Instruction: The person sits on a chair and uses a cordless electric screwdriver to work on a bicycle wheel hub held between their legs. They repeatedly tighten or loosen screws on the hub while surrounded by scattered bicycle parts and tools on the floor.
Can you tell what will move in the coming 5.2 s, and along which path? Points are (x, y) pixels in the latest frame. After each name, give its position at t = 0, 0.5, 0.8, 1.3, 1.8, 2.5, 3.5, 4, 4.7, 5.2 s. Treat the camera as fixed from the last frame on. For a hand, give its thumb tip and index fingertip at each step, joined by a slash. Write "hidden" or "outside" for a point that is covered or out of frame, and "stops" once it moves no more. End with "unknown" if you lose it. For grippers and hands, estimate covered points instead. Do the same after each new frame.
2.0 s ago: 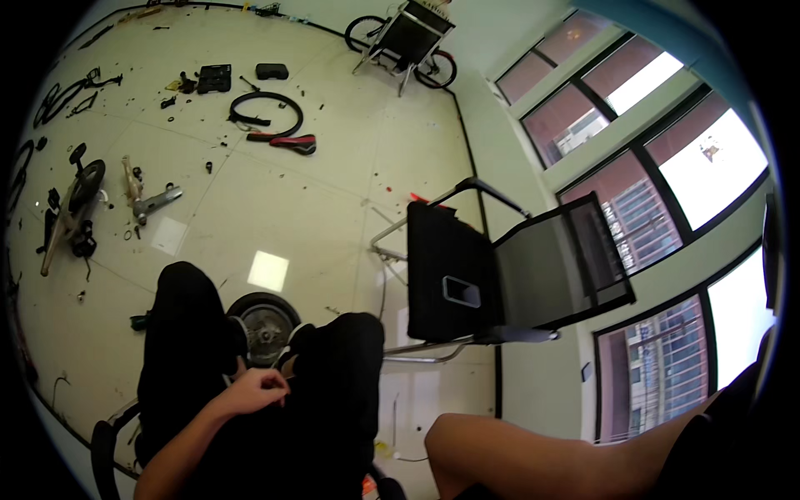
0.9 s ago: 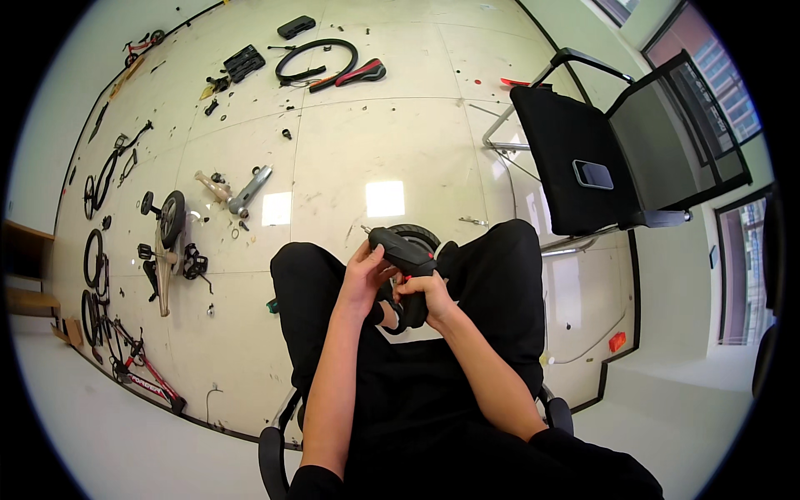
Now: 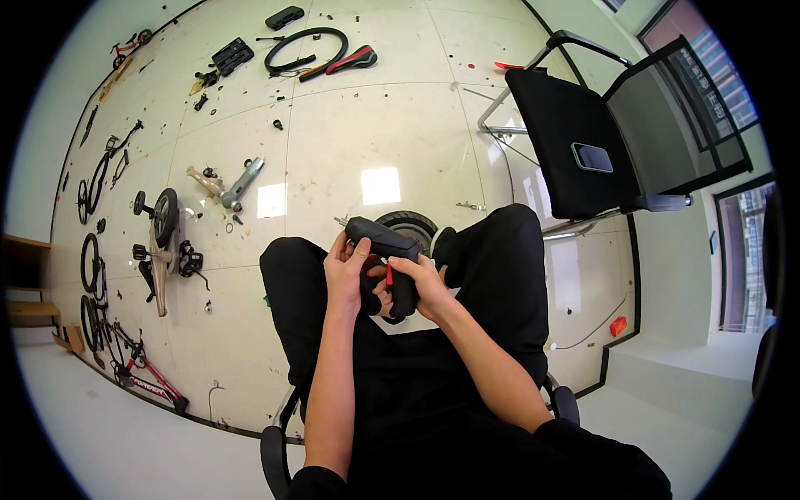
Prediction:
black and red cordless screwdriver: (389, 245) (390, 247) (391, 246) (391, 246) (393, 246) (390, 245) (388, 241) (380, 248) (379, 251) (372, 249)
left hand: (367, 238)/(364, 231) (363, 238)/(362, 229) (365, 237)/(364, 225) (367, 240)/(365, 226) (351, 241)/(365, 228) (345, 238)/(363, 227) (352, 236)/(358, 235) stops
right hand: (392, 259)/(381, 257) (386, 274)/(381, 264) (382, 274)/(390, 271) (385, 275)/(389, 271) (396, 276)/(392, 272) (391, 268)/(381, 267) (382, 265)/(396, 255) (381, 274)/(396, 256) (383, 278)/(388, 268) (385, 265)/(370, 263)

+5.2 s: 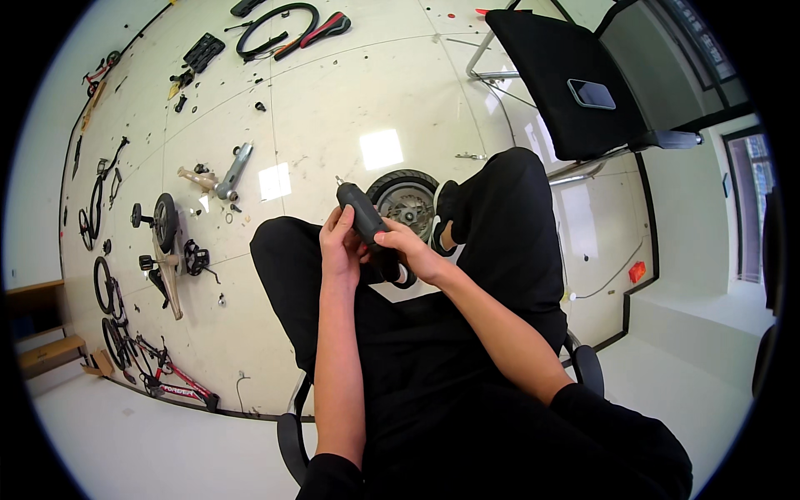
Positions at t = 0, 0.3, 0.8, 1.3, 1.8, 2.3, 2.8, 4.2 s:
black and red cordless screwdriver: (364, 217) (366, 218) (379, 208) (372, 207) (366, 206) (379, 202) stops
left hand: (344, 207)/(361, 205) (352, 206)/(366, 203) (369, 216)/(374, 198) (367, 219)/(373, 200) (364, 232)/(362, 196) (368, 232)/(372, 194) (372, 235)/(370, 196) (371, 233)/(377, 200)
right hand: (377, 234)/(363, 233) (378, 240)/(370, 240) (372, 248)/(382, 213) (377, 249)/(381, 212) (369, 250)/(377, 218) (372, 247)/(386, 217) (372, 248)/(388, 218) (382, 239)/(391, 212)

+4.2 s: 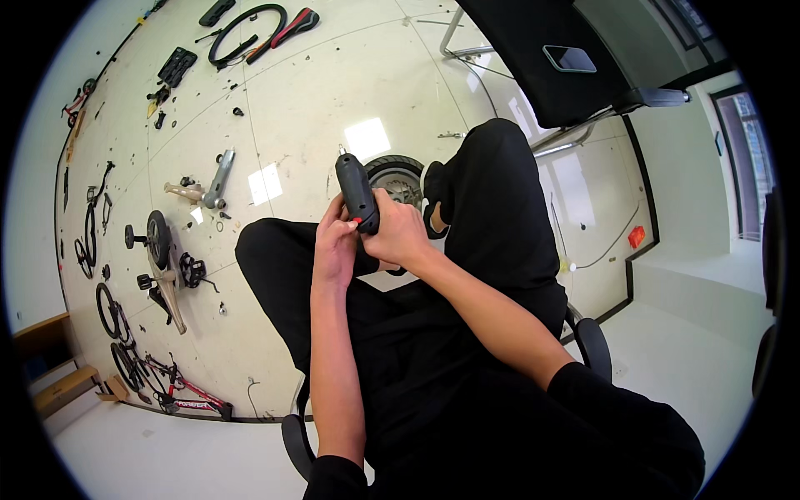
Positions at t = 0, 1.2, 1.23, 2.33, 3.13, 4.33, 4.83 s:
black and red cordless screwdriver: (359, 196) (346, 238) (346, 237) (348, 240) (353, 224) (362, 213) (356, 210)
left hand: (351, 223)/(356, 189) (300, 203)/(307, 219) (300, 202)/(307, 218) (298, 200)/(309, 219) (280, 205)/(308, 200) (321, 202)/(328, 173) (331, 200)/(329, 193)
right hand: (365, 228)/(371, 199) (361, 264)/(368, 260) (361, 263)/(367, 259) (356, 262)/(357, 250) (361, 254)/(362, 248) (373, 234)/(363, 235) (351, 241)/(347, 228)

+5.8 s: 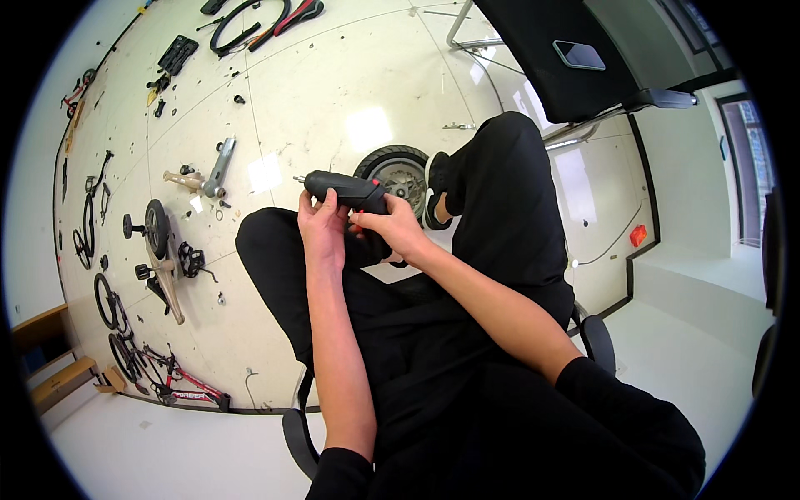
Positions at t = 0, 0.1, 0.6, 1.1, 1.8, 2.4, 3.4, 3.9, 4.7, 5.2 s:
left hand: (331, 188)/(323, 179) (330, 188)/(323, 179) (332, 188)/(324, 179) (326, 193)/(322, 184) (335, 187)/(326, 181) (330, 186)/(319, 183) (352, 187)/(345, 175) (336, 187)/(348, 176) (332, 193)/(347, 187) (332, 195)/(342, 181)
right hand: (354, 217)/(357, 209) (354, 216)/(356, 209) (356, 215)/(357, 212) (352, 220)/(348, 223) (354, 217)/(355, 221) (351, 228)/(367, 214) (368, 196)/(356, 220) (354, 222)/(372, 192) (369, 215)/(368, 188) (365, 228)/(355, 193)

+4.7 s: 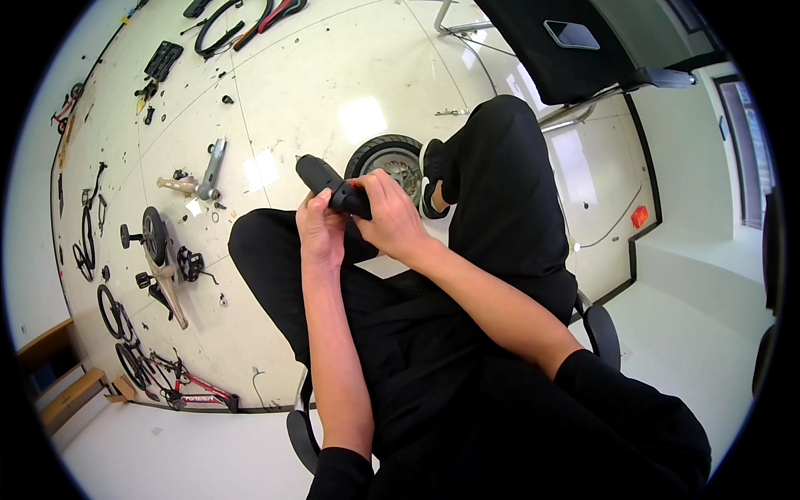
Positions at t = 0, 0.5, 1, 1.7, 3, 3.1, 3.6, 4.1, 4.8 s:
black and red cordless screwdriver: (334, 189) (325, 189) (328, 184) (327, 186) (303, 251) (303, 251) (304, 261) (313, 218) (304, 238)
left hand: (321, 190)/(337, 183) (320, 193)/(331, 177) (325, 200)/(328, 167) (332, 206)/(329, 168) (288, 224)/(293, 212) (287, 224)/(293, 213) (277, 261)/(282, 242) (297, 180)/(290, 175) (273, 216)/(271, 204)
right hand: (361, 210)/(357, 183) (357, 224)/(345, 189) (359, 215)/(364, 194) (357, 220)/(362, 197) (349, 258)/(347, 240) (351, 259)/(350, 241) (362, 291)/(350, 275) (362, 234)/(366, 214) (353, 275)/(351, 250)

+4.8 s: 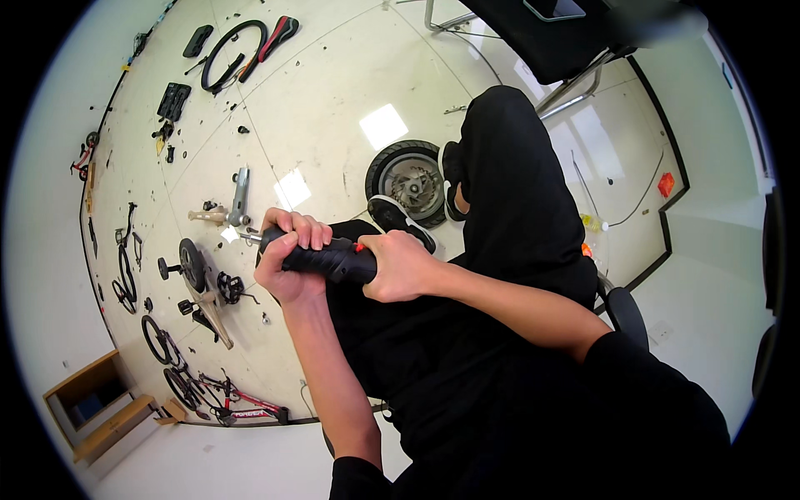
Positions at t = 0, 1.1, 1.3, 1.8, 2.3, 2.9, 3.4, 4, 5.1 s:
black and red cordless screwdriver: (321, 255) (334, 227) (347, 221) (346, 257) (347, 244) (340, 224) (348, 206) (349, 229) (335, 245)
left hand: (286, 239)/(285, 229) (314, 227)/(316, 205) (318, 223)/(322, 198) (302, 224)/(308, 212) (315, 205)/(319, 212) (303, 192)/(317, 191) (289, 217)/(319, 196) (303, 222)/(310, 214) (300, 221)/(315, 218)
right hand: (375, 283)/(371, 260) (376, 246)/(377, 225) (376, 260)/(368, 262) (372, 277)/(362, 295) (375, 271)/(375, 263) (380, 228)/(368, 205) (372, 242)/(368, 227) (378, 260)/(363, 265) (375, 278)/(378, 276)

